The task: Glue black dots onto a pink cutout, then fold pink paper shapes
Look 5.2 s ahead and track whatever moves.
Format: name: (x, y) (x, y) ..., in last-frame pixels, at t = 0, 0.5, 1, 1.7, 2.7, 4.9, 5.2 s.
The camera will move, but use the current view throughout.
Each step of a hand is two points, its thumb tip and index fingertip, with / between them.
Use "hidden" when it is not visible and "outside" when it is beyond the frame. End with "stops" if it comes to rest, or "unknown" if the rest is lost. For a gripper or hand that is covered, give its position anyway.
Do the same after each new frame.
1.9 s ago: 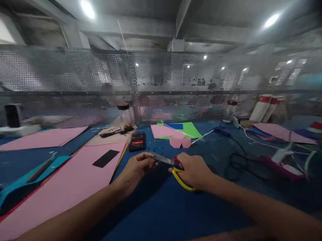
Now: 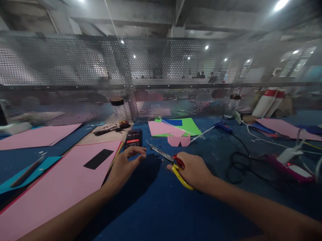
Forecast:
red and yellow scissors: (173, 163) (175, 162) (173, 160) (165, 123) (165, 128) stops
pink paper glasses cutout: (179, 140) (179, 140) (179, 140) (179, 140) (178, 141) (165, 160) (161, 156)
blue hot glue gun: (223, 127) (223, 127) (223, 127) (223, 127) (223, 127) (228, 119) (217, 106)
left hand: (147, 154)/(145, 155) (144, 154)/(145, 155) (147, 159)/(147, 160) (150, 161)/(150, 163) (150, 160)/(151, 162) (154, 161)/(153, 164) (151, 157)/(150, 161)
right hand: (169, 165)/(180, 166) (170, 168)/(180, 167) (178, 166)/(180, 163) (166, 124)/(171, 122) (170, 140)/(175, 140) (224, 123)/(226, 120) (216, 113)/(213, 113)

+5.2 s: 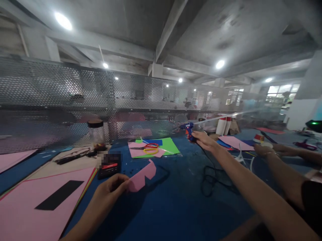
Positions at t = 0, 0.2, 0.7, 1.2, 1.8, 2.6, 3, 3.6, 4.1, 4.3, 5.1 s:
pink paper glasses cutout: (142, 177) (141, 176) (136, 180) (135, 184) (141, 197) (132, 184) stops
blue hot glue gun: (188, 128) (179, 129) (164, 146) (165, 157) (161, 166) (160, 176) (159, 177) (158, 180) stops
left hand: (131, 180)/(130, 186) (130, 179)/(130, 184) (127, 182)/(124, 187) (126, 183)/(123, 188) (133, 195)/(129, 202) (127, 182)/(124, 189) stops
right hand: (188, 133)/(186, 133) (181, 136)/(179, 140) (164, 159)/(166, 161) (160, 169)/(160, 170) (159, 176)/(157, 175) (159, 182)/(161, 183) unknown

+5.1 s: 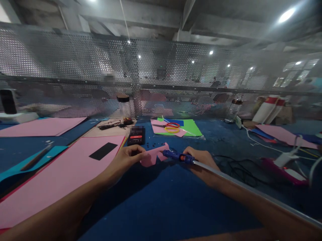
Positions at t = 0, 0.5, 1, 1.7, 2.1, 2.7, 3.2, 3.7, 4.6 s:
pink paper glasses cutout: (154, 155) (155, 155) (155, 155) (155, 155) (153, 153) (137, 137) (132, 137) (131, 140) (136, 143)
blue hot glue gun: (179, 156) (179, 156) (179, 157) (180, 156) (183, 152) (184, 140) (177, 141) (176, 142) (178, 139)
left hand: (150, 153)/(148, 157) (150, 153)/(148, 157) (150, 153)/(148, 158) (150, 153)/(148, 157) (149, 151)/(147, 156) (131, 139)/(129, 143) (125, 139)/(123, 143) (126, 139)/(123, 145) (132, 142)/(127, 148)
right hand: (185, 161)/(186, 162) (185, 162)/(186, 162) (185, 162)/(186, 162) (185, 162)/(187, 161) (179, 159)/(181, 159) (179, 152)/(178, 150) (177, 148)/(177, 148) (177, 146)/(175, 146) (175, 145)/(174, 145)

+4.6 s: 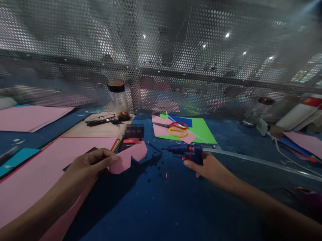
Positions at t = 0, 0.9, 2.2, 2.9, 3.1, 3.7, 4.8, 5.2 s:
pink paper glasses cutout: (128, 156) (141, 176) (141, 178) (140, 177) (140, 178) (130, 160) (126, 153) (138, 171)
blue hot glue gun: (187, 151) (180, 177) (177, 180) (176, 180) (177, 180) (184, 161) (185, 161) (182, 175)
small black paper dot: (163, 149) (148, 169) (149, 172) (149, 171) (149, 171) (137, 154) (131, 146) (145, 164)
left hand: (121, 156)/(116, 162) (133, 174)/(128, 178) (135, 178)/(129, 180) (134, 178)/(127, 181) (134, 178)/(127, 181) (123, 162)/(119, 166) (117, 155)/(114, 160) (128, 171)/(123, 176)
right hand: (183, 162)/(181, 159) (181, 190)/(184, 187) (185, 193)/(180, 188) (186, 194)/(179, 188) (185, 193)/(179, 188) (184, 173)/(182, 166) (182, 174)/(181, 169) (179, 190)/(183, 186)

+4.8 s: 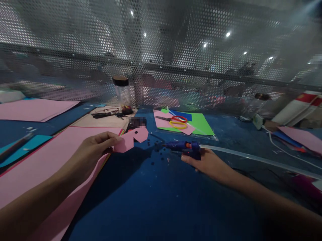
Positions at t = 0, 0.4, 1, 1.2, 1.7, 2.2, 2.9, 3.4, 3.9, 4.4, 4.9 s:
pink paper glasses cutout: (131, 138) (143, 151) (143, 152) (143, 152) (143, 153) (143, 153) (143, 153) (143, 152) (135, 140) (133, 138) (129, 135)
blue hot glue gun: (185, 147) (182, 156) (179, 159) (179, 160) (179, 159) (179, 160) (178, 160) (180, 159) (185, 146) (183, 150) (182, 150)
small black paper dot: (136, 132) (149, 146) (150, 146) (150, 146) (151, 147) (150, 147) (150, 147) (149, 146) (140, 134) (137, 132) (133, 127)
left hand: (124, 139)/(121, 143) (135, 150)/(130, 155) (135, 151)/(131, 155) (135, 151)/(131, 156) (136, 151)/(131, 155) (136, 152)/(131, 157) (136, 151)/(131, 156) (135, 150)/(131, 154) (128, 143)/(123, 147) (125, 141)/(122, 145) (120, 137)/(119, 141)
right hand: (182, 156)/(181, 155) (179, 166)/(182, 165) (180, 169)/(184, 168) (180, 170)/(184, 169) (180, 169)/(185, 169) (180, 169)/(185, 170) (181, 169)/(186, 170) (181, 168)/(186, 169) (182, 157)/(180, 152) (183, 159)/(184, 160) (183, 158)/(183, 160)

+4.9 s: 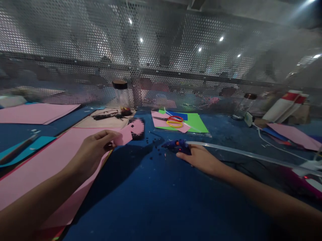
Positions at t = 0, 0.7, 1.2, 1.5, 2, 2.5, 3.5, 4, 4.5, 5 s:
pink paper glasses cutout: (129, 133) (130, 134) (136, 138) (140, 144) (142, 148) (142, 149) (144, 144) stops
blue hot glue gun: (178, 145) (177, 145) (181, 142) (177, 150) (176, 158) (175, 158) (175, 150) stops
small black paper dot: (132, 126) (134, 128) (140, 132) (146, 140) (148, 143) (148, 143) (148, 138) stops
small black paper dot: hidden hidden (155, 138) (150, 142) (150, 146) (151, 146) (152, 139) stops
left hand: (121, 134)/(120, 139) (124, 135)/(121, 141) (130, 141)/(125, 144) (134, 144)/(130, 148) (136, 146)/(131, 151) (136, 146)/(131, 151) (139, 147)/(134, 150) stops
right hand: (178, 153)/(179, 155) (178, 152)/(180, 155) (177, 150)/(176, 144) (176, 160)/(178, 157) (182, 161)/(175, 155) (184, 160)/(175, 154) (174, 160)/(176, 156) (173, 161)/(176, 158) (172, 163)/(174, 157) (172, 164)/(174, 157)

